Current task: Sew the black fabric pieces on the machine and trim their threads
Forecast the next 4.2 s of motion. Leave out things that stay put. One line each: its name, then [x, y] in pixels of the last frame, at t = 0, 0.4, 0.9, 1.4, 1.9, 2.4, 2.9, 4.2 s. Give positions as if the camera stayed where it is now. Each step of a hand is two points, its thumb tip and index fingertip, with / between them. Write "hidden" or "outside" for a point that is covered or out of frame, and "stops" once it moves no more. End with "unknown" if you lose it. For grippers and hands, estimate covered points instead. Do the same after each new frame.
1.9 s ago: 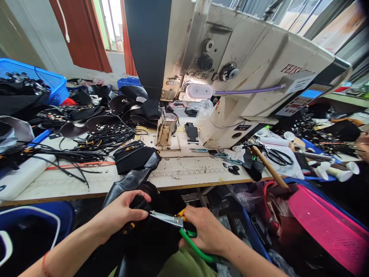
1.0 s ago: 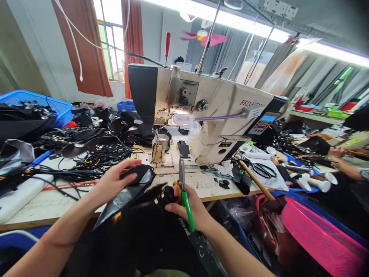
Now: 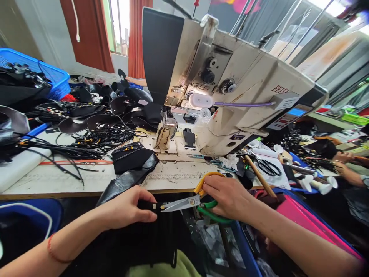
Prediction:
green and yellow scissors: [196, 201] [194, 206] [193, 210] [195, 211] [191, 214] [189, 215] [189, 217] [187, 166]
black fabric piece: [144, 235] [144, 236] [144, 239] [145, 241] [146, 244] [146, 247] [146, 248] [135, 230]
left hand: [157, 217]/[154, 209] [157, 217]/[155, 214] [158, 220]/[155, 216] [158, 224]/[155, 217] [160, 228]/[155, 218] [159, 232]/[153, 220] [159, 234]/[155, 221] [131, 206]/[145, 216]
right hand: [205, 200]/[203, 193] [207, 209]/[204, 204] [206, 214]/[202, 212] [209, 215]/[202, 212] [208, 220]/[201, 214] [207, 217]/[200, 213] [205, 220]/[197, 216] [144, 236]/[142, 217]

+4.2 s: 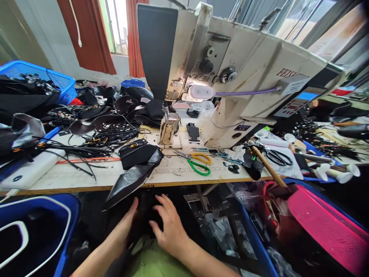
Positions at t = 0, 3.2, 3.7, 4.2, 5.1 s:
green and yellow scissors: [191, 159] [191, 159] [189, 156] [178, 183] [182, 191]
black fabric piece: [138, 162] [138, 159] [142, 168] [146, 186] [156, 189]
left hand: [139, 198]/[153, 207] [129, 156]/[132, 152] [145, 147]/[144, 151] [154, 171]/[153, 174] [163, 177]/[161, 181]
right hand: [153, 225]/[150, 208] [166, 150]/[168, 145] [204, 165]/[193, 156] [176, 201]/[187, 193] [178, 205]/[188, 199]

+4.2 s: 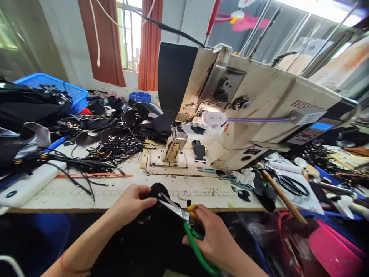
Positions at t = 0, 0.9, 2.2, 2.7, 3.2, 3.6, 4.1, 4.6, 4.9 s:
green and yellow scissors: [186, 216] [189, 226] [193, 243] [190, 253] [200, 233] [210, 213] [207, 230] [208, 231] [209, 236]
black fabric piece: [151, 219] [161, 224] [159, 236] [157, 237] [164, 240] [166, 240] [155, 250] [155, 256] [156, 254]
left hand: [160, 199]/[158, 202] [171, 208]/[167, 212] [168, 222]/[168, 211] [169, 225]/[170, 212] [168, 229]/[168, 209] [168, 228]/[164, 214] [167, 234]/[165, 228] [169, 240]/[167, 236] [171, 239]/[170, 232]
right hand: [183, 237]/[195, 227] [184, 241]/[196, 234] [190, 260]/[199, 249] [185, 271]/outside unknown

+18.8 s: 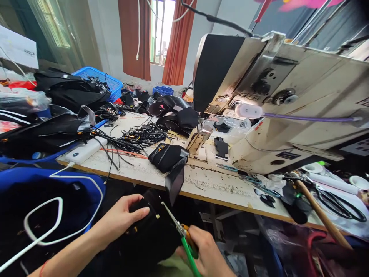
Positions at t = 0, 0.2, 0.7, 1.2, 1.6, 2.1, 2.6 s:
green and yellow scissors: [182, 232] [180, 244] [180, 244] [177, 249] [208, 216] [182, 203] [197, 225]
black fabric piece: [144, 227] [143, 234] [143, 237] [144, 236] [129, 243] [142, 231] [143, 242]
left hand: [153, 210]/[151, 210] [150, 226]/[148, 216] [151, 225]/[152, 214] [152, 227]/[154, 212] [127, 246]/[137, 228] [143, 224]/[144, 205] [150, 223]/[150, 223]
right hand: [176, 246]/[189, 251] [177, 262]/[185, 249] [179, 260]/[185, 249] [173, 270]/[187, 270] [178, 231]/[180, 220] [156, 218]/[170, 214] [199, 238]/[206, 220]

